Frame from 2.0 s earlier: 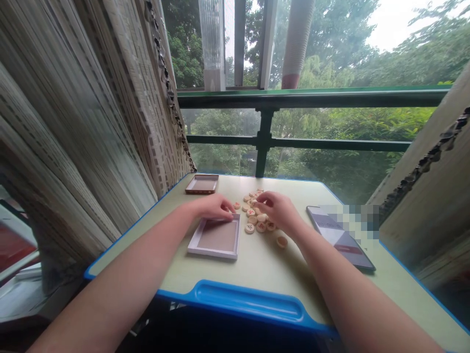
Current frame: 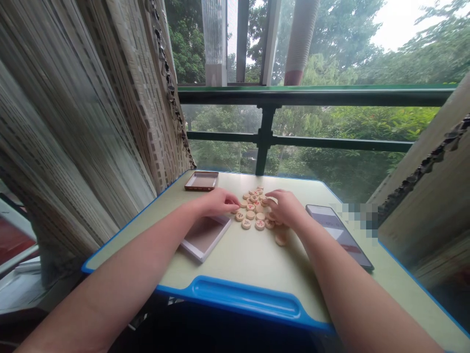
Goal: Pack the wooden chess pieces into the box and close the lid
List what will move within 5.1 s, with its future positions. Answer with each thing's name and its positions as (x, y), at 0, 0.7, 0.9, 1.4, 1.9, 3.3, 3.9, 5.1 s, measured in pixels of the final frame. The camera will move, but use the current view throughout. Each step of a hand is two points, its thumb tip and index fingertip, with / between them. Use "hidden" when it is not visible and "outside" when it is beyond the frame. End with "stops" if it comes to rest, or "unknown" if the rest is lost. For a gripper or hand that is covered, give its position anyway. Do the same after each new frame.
left hand: (238, 209)/(239, 209) (238, 208)/(237, 209) (238, 208)/(238, 208) (238, 208)/(236, 209) (237, 207)/(235, 208) (249, 229)/(255, 219) (251, 218)/(252, 212) (245, 211)/(245, 215)
right hand: (270, 198)/(265, 197) (255, 202)/(251, 199) (257, 201)/(255, 199) (260, 201)/(260, 204) (255, 208)/(262, 211) (266, 212)/(265, 213) (262, 220)/(259, 216) (253, 215)/(255, 212)

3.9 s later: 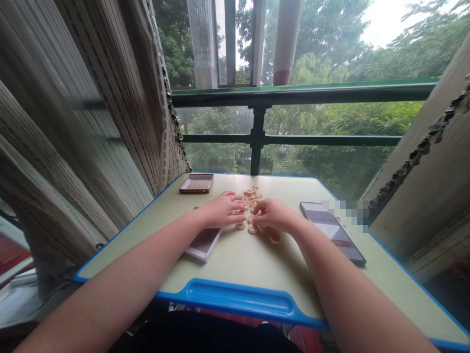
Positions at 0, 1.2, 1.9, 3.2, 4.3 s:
left hand: (245, 218)/(247, 212) (239, 211)/(239, 215) (213, 217)/(221, 217) (232, 207)/(235, 208) (230, 209)/(231, 208)
right hand: (256, 220)/(253, 215) (247, 214)/(250, 212) (253, 214)/(250, 211) (256, 210)/(264, 213) (256, 210)/(253, 212)

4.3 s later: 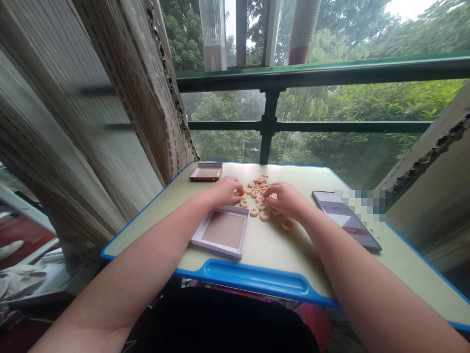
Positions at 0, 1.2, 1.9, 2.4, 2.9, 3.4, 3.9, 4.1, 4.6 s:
left hand: (242, 197)/(243, 196) (246, 192)/(247, 192) (247, 197)/(245, 197) (244, 195)/(247, 194) (241, 194)/(248, 196) (250, 192)/(254, 186) (249, 188)/(248, 190) (244, 189)/(246, 191) (250, 193)/(253, 192)
right hand: (269, 198)/(265, 200) (277, 203)/(270, 205) (274, 190)/(272, 193) (277, 192)/(270, 190) (288, 192)/(282, 191) (285, 202)/(288, 194) (286, 210)/(275, 200) (283, 210)/(276, 203) (279, 199)/(278, 201)

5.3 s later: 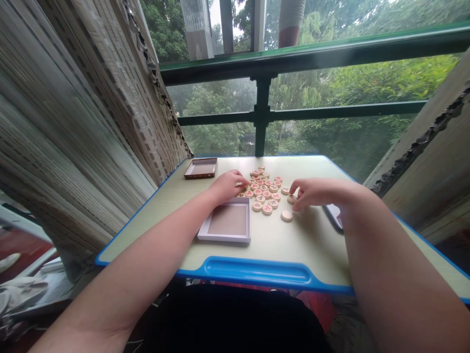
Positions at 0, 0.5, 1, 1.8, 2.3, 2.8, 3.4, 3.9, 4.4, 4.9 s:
round wooden chess piece: (286, 216) (286, 216) (286, 216) (286, 216) (286, 216) (285, 215) (279, 206) (284, 222) stops
left hand: (243, 186)/(249, 185) (237, 183)/(247, 182) (234, 184)/(245, 186) (233, 183)/(243, 185) (235, 183)/(246, 185) (235, 183)/(244, 185) (236, 185)/(245, 186) (237, 182)/(246, 184) (250, 173)/(262, 174) (246, 172)/(254, 172)
right hand: (295, 207)/(291, 193) (290, 207)/(286, 201) (289, 196)/(282, 197) (283, 205)/(280, 203) (286, 199)/(288, 203) (286, 218)/(292, 217) (282, 204)/(291, 210) (265, 177)/(264, 173) (269, 180)/(268, 182) (274, 179)/(269, 181)

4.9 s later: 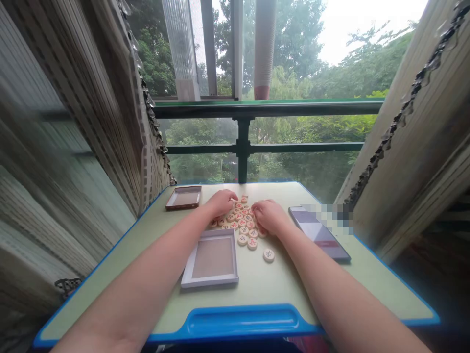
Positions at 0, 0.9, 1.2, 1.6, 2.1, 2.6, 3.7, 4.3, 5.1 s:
left hand: (231, 201)/(238, 201) (234, 202)/(232, 203) (233, 203)/(235, 201) (227, 201)/(234, 199) (221, 207)/(234, 200) (226, 204)/(234, 200) (219, 207)/(217, 212) (216, 246)/(208, 240) (222, 217)/(219, 215)
right hand: (257, 208)/(252, 209) (259, 207)/(256, 205) (265, 205)/(258, 207) (265, 205)/(259, 207) (244, 198)/(243, 195) (246, 198)/(248, 195) (241, 235)/(237, 233) (250, 219)/(243, 221) (246, 212)/(244, 204)

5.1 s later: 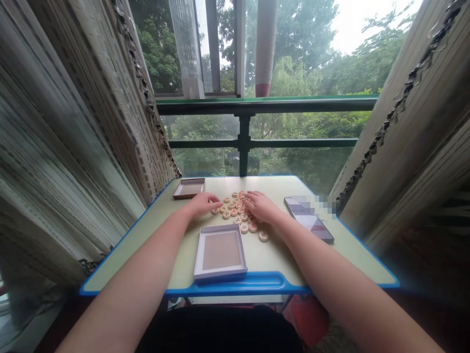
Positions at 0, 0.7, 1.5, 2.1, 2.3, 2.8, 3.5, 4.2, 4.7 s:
white shallow box tray: (220, 252) (220, 252) (220, 252) (220, 252) (220, 252) (220, 252) (220, 252) (220, 252) (236, 253)
left hand: (223, 204)/(220, 203) (220, 197)/(221, 200) (233, 205)/(237, 206) (228, 208)/(227, 207) (228, 207)/(228, 207) (240, 212)/(240, 219) (234, 209)/(231, 214) (218, 221)/(212, 223) (226, 232)/(224, 233)
right hand: (244, 201)/(243, 194) (241, 200)/(238, 198) (243, 205)/(239, 204) (237, 212)/(235, 212) (243, 203)/(240, 205) (250, 205)/(244, 207) (250, 210)/(242, 210) (252, 199)/(250, 201) (258, 200)/(259, 206)

